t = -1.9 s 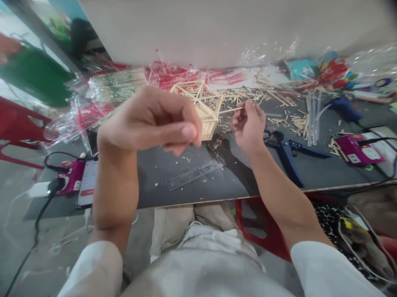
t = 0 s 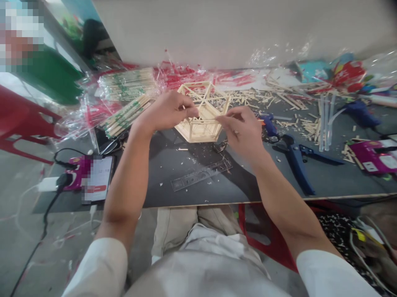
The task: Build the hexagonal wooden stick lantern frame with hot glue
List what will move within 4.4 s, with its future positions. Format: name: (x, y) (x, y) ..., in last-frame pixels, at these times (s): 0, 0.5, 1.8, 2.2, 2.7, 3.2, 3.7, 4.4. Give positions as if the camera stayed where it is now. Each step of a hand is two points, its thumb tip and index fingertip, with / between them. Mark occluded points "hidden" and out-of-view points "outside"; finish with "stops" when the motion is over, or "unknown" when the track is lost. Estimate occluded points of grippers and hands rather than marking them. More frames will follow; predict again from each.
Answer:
thin wooden stick: (218, 120) (216, 121) (227, 120) (226, 123) (226, 122) (221, 125) (214, 140) (216, 140)
left hand: (199, 115)/(194, 119) (199, 119)/(195, 121) (198, 127)/(192, 126) (204, 125)/(190, 125) (202, 125)/(191, 126) (211, 135)/(204, 139) (195, 151)/(202, 148) (198, 149)/(203, 146)
right hand: (225, 123)/(215, 120) (223, 124)/(215, 123) (226, 125)/(222, 125) (223, 125)/(219, 125) (224, 125)/(219, 127) (221, 138)/(219, 140) (213, 147)/(208, 148) (211, 146)/(206, 146)

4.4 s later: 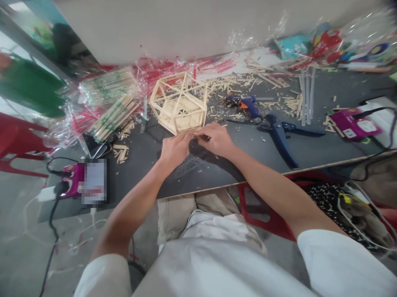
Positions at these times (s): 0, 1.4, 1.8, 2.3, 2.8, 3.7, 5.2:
thin wooden stick: (202, 130) (212, 135) (216, 133) (216, 130) (216, 128) (216, 128) (220, 122)
blue-handled cutters: (282, 134) (282, 134) (284, 137) (276, 151) (223, 150) (209, 153) (219, 146)
left hand: (185, 141)/(191, 138) (195, 142)/(198, 142) (195, 141)/(199, 141) (198, 141)/(199, 140) (198, 143)/(202, 141) (191, 142)/(194, 148) (199, 140)/(196, 139)
right hand: (197, 137)/(193, 138) (267, 135)/(279, 120) (284, 146)/(300, 132) (282, 163)/(279, 157) (224, 161)/(220, 154) (210, 168)/(216, 143) (219, 162)/(216, 155)

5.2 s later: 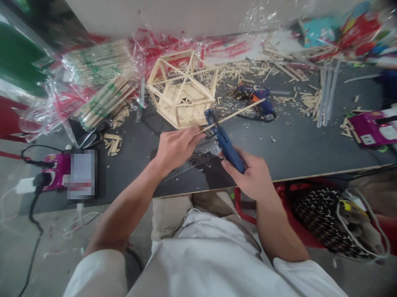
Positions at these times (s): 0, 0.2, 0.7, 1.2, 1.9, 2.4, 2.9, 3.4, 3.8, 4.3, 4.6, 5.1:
thin wooden stick: (231, 116) (230, 117) (229, 117) (223, 111) (216, 95) (211, 92) (206, 99) stops
blue-handled cutters: (226, 144) (231, 141) (236, 139) (224, 143) (225, 148) (222, 150) stops
left hand: (203, 135)/(199, 134) (204, 135)/(199, 124) (196, 131)/(201, 122) (209, 134)/(206, 140) (180, 108)/(180, 111) (201, 88)/(198, 99) (185, 99)/(185, 102) (188, 99)/(185, 103) (187, 107)/(184, 108) (185, 108)/(185, 109) stops
right hand: (224, 162)/(220, 153) (227, 159)/(224, 153) (231, 157)/(226, 153) (223, 159)/(222, 145) (231, 158)/(223, 152) (223, 93)/(211, 95) (224, 97)/(209, 98) (223, 98)/(209, 102) (216, 104)/(208, 104) (212, 103)/(207, 104) stops

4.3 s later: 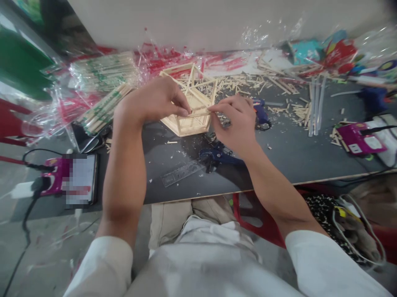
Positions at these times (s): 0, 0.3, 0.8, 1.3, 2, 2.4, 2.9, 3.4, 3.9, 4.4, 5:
thin wooden stick: (208, 110) (208, 110) (207, 109) (207, 111) (206, 111) (206, 111) (208, 111) (207, 112) (206, 130) (195, 132) (197, 131)
left hand: (188, 116)/(187, 117) (187, 115)/(187, 116) (186, 115)/(188, 117) (188, 118)/(191, 117) (187, 116)/(191, 116) (187, 117)/(191, 116) (188, 115)/(189, 115) (185, 116)/(187, 117) (188, 138)/(195, 138) stops
right hand: (213, 112)/(208, 113) (214, 112)/(207, 112) (213, 113)/(207, 113) (211, 113)/(207, 114) (211, 114)/(208, 113) (211, 113)/(207, 114) (213, 113)/(207, 113) (213, 113)/(208, 114) (209, 133)/(203, 134) (199, 140)/(195, 138) (201, 138)/(195, 138)

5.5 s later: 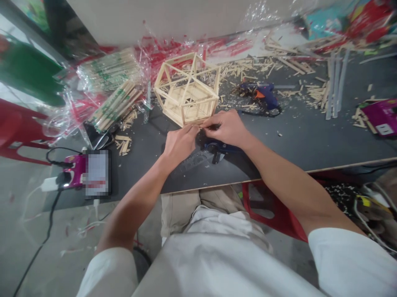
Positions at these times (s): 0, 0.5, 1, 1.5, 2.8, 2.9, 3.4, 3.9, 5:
thin wooden stick: (202, 124) (201, 125) (201, 125) (212, 122) (216, 96) (217, 95) (223, 107) (225, 108) (228, 110)
blue-handled cutters: (223, 148) (223, 148) (223, 148) (223, 148) (224, 137) (223, 136) (226, 137) (218, 139) (216, 139)
right hand: (206, 130)/(200, 131) (206, 129)/(200, 132) (205, 128)/(199, 129) (220, 118)/(215, 123) (226, 147)/(223, 139) (225, 148)/(222, 137) (224, 149)/(223, 147) (218, 152)/(219, 148) (221, 152)/(220, 143)

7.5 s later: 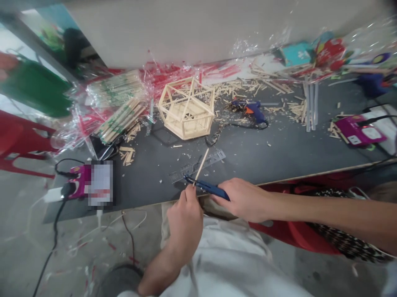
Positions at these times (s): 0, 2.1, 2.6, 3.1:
blue-handled cutters: (210, 189) (285, 147) (289, 145) (289, 145)
blue hot glue gun with orange trigger: (252, 111) (252, 111) (248, 109) (261, 81)
right hand: (211, 196)/(224, 205) (279, 135)/(280, 130) (240, 111)/(266, 105) (245, 94)/(261, 84)

